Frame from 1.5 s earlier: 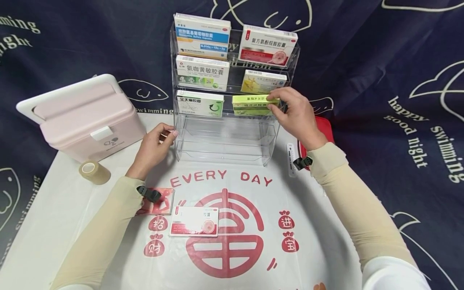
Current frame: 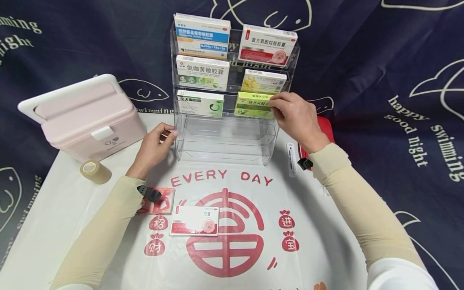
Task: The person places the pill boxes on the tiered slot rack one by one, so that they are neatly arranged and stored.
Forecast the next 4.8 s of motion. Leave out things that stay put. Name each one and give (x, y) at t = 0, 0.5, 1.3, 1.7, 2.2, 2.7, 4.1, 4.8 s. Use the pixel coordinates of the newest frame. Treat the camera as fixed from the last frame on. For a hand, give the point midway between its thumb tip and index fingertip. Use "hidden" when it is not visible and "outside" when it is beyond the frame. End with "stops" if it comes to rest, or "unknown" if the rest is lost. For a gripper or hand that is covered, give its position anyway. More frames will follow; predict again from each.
white and red pill box: (194, 221) (194, 221) (194, 221) (195, 220) (201, 205) (202, 202) (209, 184) (208, 184)
right hand: (276, 104) (266, 116) (216, 207) (216, 215) (221, 200) (222, 197) (225, 185) (225, 185)

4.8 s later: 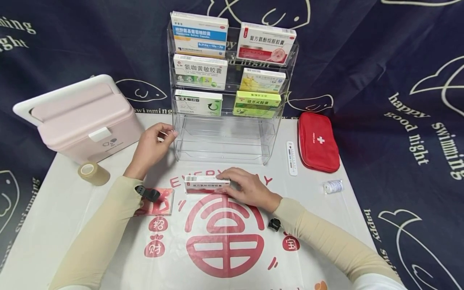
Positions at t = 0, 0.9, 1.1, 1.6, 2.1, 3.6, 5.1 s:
white and red pill box: (207, 184) (208, 181) (209, 169) (206, 126) (201, 121) (200, 125) (199, 127)
right hand: (225, 185) (223, 181) (225, 170) (224, 126) (217, 119) (215, 123) (214, 126)

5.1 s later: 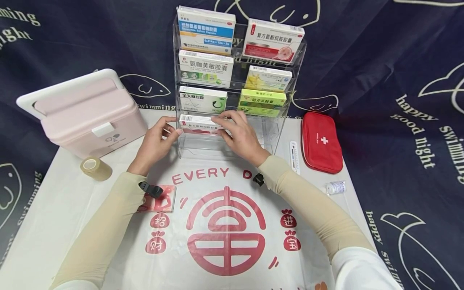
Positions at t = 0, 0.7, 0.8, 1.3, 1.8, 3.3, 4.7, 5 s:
small red pill box: (158, 201) (158, 201) (158, 201) (158, 201) (158, 201) (182, 187) (188, 181) (190, 178)
right hand: (219, 124) (219, 124) (220, 125) (214, 135) (188, 183) (196, 184) (200, 177) (201, 176)

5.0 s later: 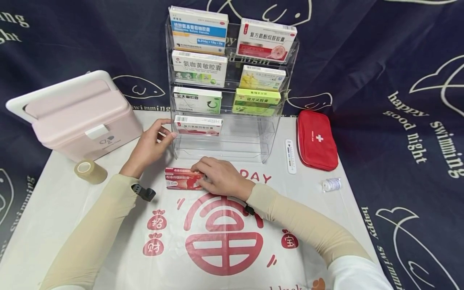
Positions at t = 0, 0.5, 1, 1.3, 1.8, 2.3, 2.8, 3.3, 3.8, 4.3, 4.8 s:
small red pill box: (186, 179) (186, 179) (187, 178) (187, 177) (188, 177) (191, 172) (220, 144) (252, 117) (254, 125) stops
right hand: (198, 177) (197, 179) (196, 178) (195, 176) (195, 177) (200, 171) (232, 142) (266, 117) (266, 124) stops

